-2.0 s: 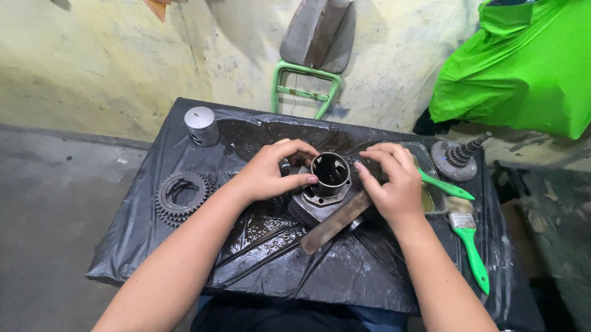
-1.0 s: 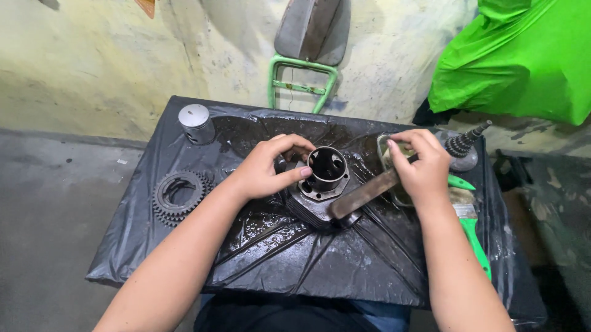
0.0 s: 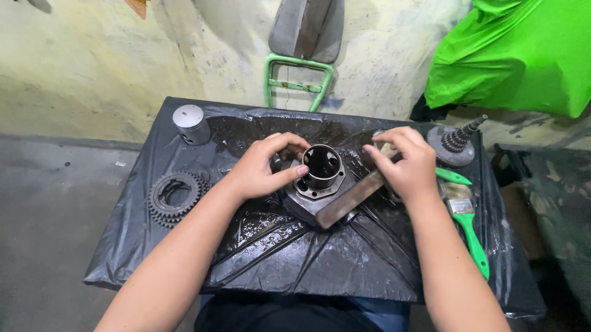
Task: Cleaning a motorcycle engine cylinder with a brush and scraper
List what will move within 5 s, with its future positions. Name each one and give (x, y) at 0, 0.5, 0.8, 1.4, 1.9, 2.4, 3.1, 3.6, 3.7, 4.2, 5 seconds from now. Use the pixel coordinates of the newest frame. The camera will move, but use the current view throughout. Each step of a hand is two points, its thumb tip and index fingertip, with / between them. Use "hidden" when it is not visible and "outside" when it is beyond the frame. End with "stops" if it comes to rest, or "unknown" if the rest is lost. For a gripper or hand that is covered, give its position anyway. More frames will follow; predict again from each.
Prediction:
flat metal file scraper: (352, 199) (340, 214) (366, 189) (357, 197) (360, 196) (343, 206) (360, 193) (343, 206) (358, 191) (339, 203) (366, 180)
left hand: (308, 169)/(309, 147) (309, 170)/(310, 148) (308, 171)/(309, 148) (308, 172)/(309, 149) (309, 172)/(309, 149) (310, 172)/(310, 150) (309, 172)/(310, 149) (309, 174)/(310, 149) (310, 175)/(309, 149) (311, 176)/(309, 149) (315, 186)/(310, 150)
right hand: (369, 145)/(374, 140) (351, 156)/(358, 147) (387, 138)/(390, 138) (380, 143)/(387, 165) (376, 143)/(389, 162) (360, 146)/(370, 162) (383, 136)/(393, 153) (364, 145)/(371, 159) (383, 135)/(390, 149) (361, 142)/(369, 151) (393, 130)/(398, 136)

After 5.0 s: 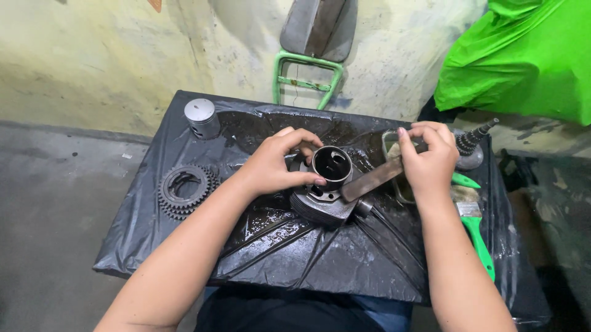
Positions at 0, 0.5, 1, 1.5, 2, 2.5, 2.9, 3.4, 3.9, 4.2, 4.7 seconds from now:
flat metal file scraper: (374, 179) (370, 180) (356, 189) (341, 201) (340, 199) (362, 187) (374, 182) (357, 202) (354, 207) (375, 188) (371, 190)
right hand: (403, 130)/(409, 137) (399, 130)/(403, 137) (379, 136)/(384, 141) (362, 142)/(368, 149) (366, 143)/(372, 148) (391, 137)/(393, 144) (400, 134)/(403, 139) (374, 144)/(377, 150) (371, 145)/(373, 151) (399, 135)/(401, 140) (395, 135)/(399, 141)

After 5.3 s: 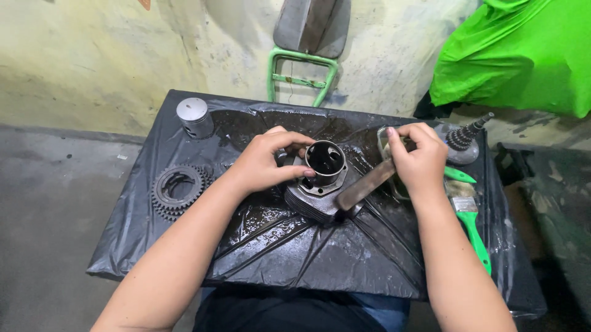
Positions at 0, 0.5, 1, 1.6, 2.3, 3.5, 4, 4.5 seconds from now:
flat metal file scraper: (368, 184) (359, 191) (354, 200) (345, 199) (357, 177) (355, 185) (341, 199) (336, 201)
right hand: (392, 130)/(394, 137) (379, 133)/(383, 140) (371, 137)/(372, 146) (368, 137)/(371, 146) (388, 127)/(391, 135) (379, 134)/(385, 137) (361, 142)/(366, 144) (357, 146)/(362, 147)

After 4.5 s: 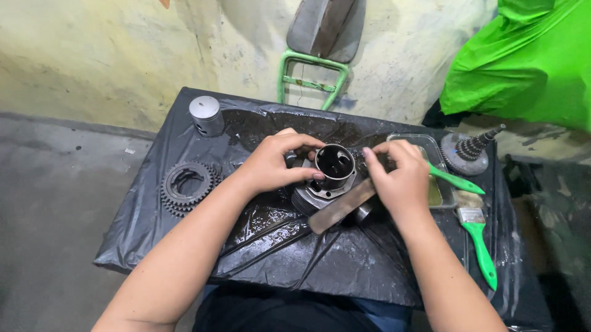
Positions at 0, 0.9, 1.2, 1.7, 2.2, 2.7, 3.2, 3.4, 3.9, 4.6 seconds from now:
flat metal file scraper: (344, 205) (370, 181) (357, 191) (378, 180) (362, 196) (351, 209) (356, 206) (364, 202) (347, 208) (345, 199)
right hand: (367, 151)/(372, 152) (400, 134)/(404, 139) (386, 140)/(389, 144) (407, 136)/(410, 139) (388, 140)/(392, 137) (370, 148)/(373, 146) (378, 147)/(378, 145) (383, 144)/(385, 141) (370, 149)/(371, 147) (374, 144)/(375, 139)

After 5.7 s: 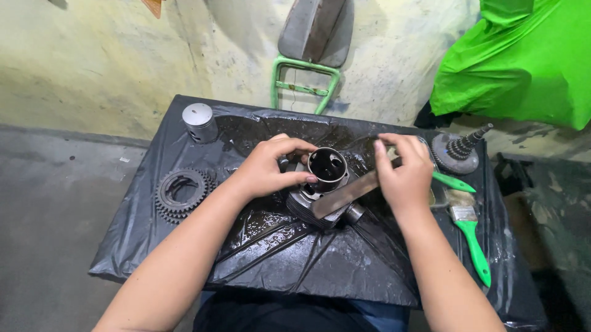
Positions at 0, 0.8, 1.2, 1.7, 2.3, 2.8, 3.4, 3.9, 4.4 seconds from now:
flat metal file scraper: (347, 194) (339, 203) (371, 182) (365, 188) (349, 200) (338, 204) (352, 195) (370, 182) (354, 197)
right hand: (379, 143)/(379, 136) (362, 149)/(365, 142) (399, 137)/(402, 132) (392, 138)/(396, 131) (373, 145)/(376, 139) (365, 150)/(368, 142) (378, 145)/(383, 134) (399, 136)/(407, 126) (378, 143)/(392, 123)

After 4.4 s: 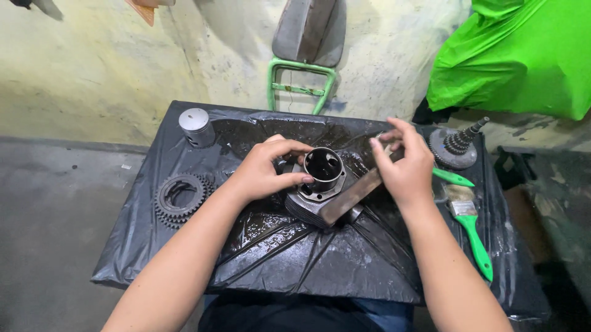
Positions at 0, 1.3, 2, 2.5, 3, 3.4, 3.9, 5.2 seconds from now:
flat metal file scraper: (352, 196) (361, 186) (369, 181) (347, 197) (333, 205) (374, 176) (367, 182) (364, 183)
right hand: (374, 141)/(387, 120) (387, 137)/(386, 136) (397, 136)/(397, 131) (371, 143)/(370, 141) (357, 150)/(355, 147) (403, 135)/(402, 133) (396, 137)/(397, 134) (388, 138)/(390, 139)

